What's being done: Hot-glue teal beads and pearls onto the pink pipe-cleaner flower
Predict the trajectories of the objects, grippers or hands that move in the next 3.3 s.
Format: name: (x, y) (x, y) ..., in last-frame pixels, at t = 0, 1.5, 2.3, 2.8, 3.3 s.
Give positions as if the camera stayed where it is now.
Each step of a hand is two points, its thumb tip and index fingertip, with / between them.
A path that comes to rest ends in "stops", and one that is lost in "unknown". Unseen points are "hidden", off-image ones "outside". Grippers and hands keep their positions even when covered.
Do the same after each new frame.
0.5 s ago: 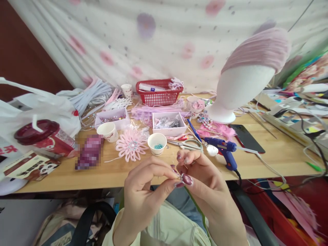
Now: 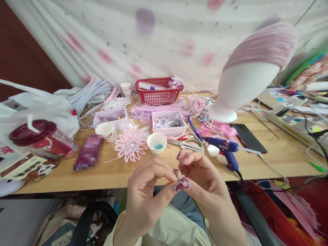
left hand: (181, 181)/(179, 186) (167, 165)/(175, 169) (170, 163)/(177, 164) (164, 167)/(173, 171) (165, 166)/(173, 168)
right hand: (182, 178)/(184, 165) (175, 163)/(180, 152) (176, 159)/(185, 147) (173, 164)/(179, 153) (172, 165)/(176, 154)

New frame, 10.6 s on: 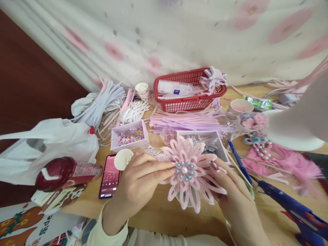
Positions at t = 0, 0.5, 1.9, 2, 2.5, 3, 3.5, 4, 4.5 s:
pink pipe-cleaner flower: (186, 170) (184, 171) (186, 164) (186, 165) (187, 166) (194, 164) (190, 164) (187, 167) (184, 170)
yellow rhinestone: (169, 166) (169, 168) (139, 153) (138, 156) hidden hidden hidden (142, 166) (151, 167)
left hand: (165, 172)/(175, 174) (158, 168)/(166, 169) (145, 159)/(141, 150) (144, 160)/(143, 153) (153, 155)/(160, 159) (140, 176)/(144, 181) (131, 171)/(133, 165) (141, 164)/(143, 161) (154, 164)/(155, 159)
right hand: (209, 165)/(202, 157) (206, 163)/(196, 158) (207, 164)/(201, 155) (207, 164)/(200, 155) (210, 167)/(203, 158) (215, 167)/(214, 159) (210, 166)/(205, 159) (208, 169)/(205, 158) (206, 169)/(196, 162)

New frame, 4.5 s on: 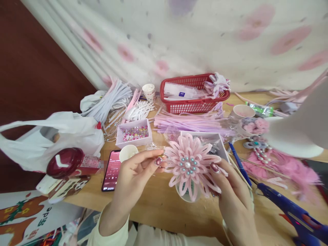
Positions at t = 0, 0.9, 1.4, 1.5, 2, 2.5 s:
pink pipe-cleaner flower: (188, 165) (186, 168) (186, 167) (187, 166) (189, 158) (188, 158)
yellow rhinestone: (157, 161) (172, 164) (175, 162) (175, 162) (178, 152) hidden
left hand: (160, 158)/(162, 152) (163, 162)/(173, 160) (167, 166)/(175, 164) (167, 166)/(176, 164) (164, 155)/(169, 148) (168, 151)/(174, 151)
right hand: (209, 165)/(200, 159) (208, 167)/(200, 159) (208, 167)/(200, 161) (209, 167)/(200, 161) (206, 165)/(204, 157) (204, 170)/(202, 158)

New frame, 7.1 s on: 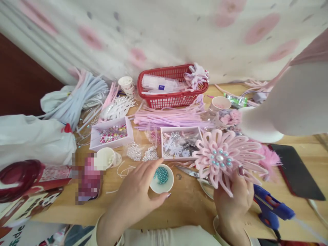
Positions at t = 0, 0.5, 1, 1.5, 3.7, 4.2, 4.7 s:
pink pipe-cleaner flower: (221, 158) (222, 160) (222, 159) (200, 168) (165, 191) stops
white paper cup: (161, 179) (130, 119) (133, 128) (118, 136) hidden (219, 178) (200, 169)
teal beads: (162, 176) (134, 121) (137, 129) (127, 135) hidden (215, 176) (202, 169)
small clear plastic bag: hidden hidden hidden hidden (154, 129) (146, 158) (167, 149)
left hand: (160, 188)/(163, 160) (135, 123)/(123, 101) (137, 131)/(135, 118) (123, 145)/(112, 113) (140, 138)/(127, 114) (140, 171)/(135, 135) (154, 164)/(159, 136)
right hand: (231, 165)/(224, 170) (230, 165)/(231, 172) (230, 167)/(230, 168) (213, 172)/(211, 170) unknown

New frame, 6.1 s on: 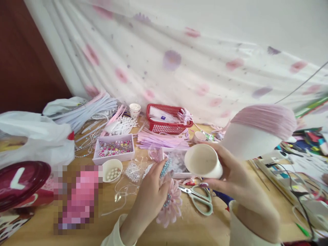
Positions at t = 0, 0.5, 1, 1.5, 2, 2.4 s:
white paper cup: (203, 161) (215, 177) (210, 184) (208, 183) stops
teal beads: (165, 169) (153, 146) (146, 133) (149, 137) (142, 143) (138, 154)
small clear plastic bag: (167, 166) (155, 150) (144, 135) (148, 138) (141, 142) (137, 154)
left hand: (167, 174)/(167, 159) (154, 149)/(150, 146) (146, 134)/(144, 132) (147, 135)/(146, 134) (140, 139)/(139, 138) (139, 148)/(138, 148)
right hand: (197, 179)/(196, 144) (207, 185)/(203, 161) (201, 190)/(201, 168) unknown

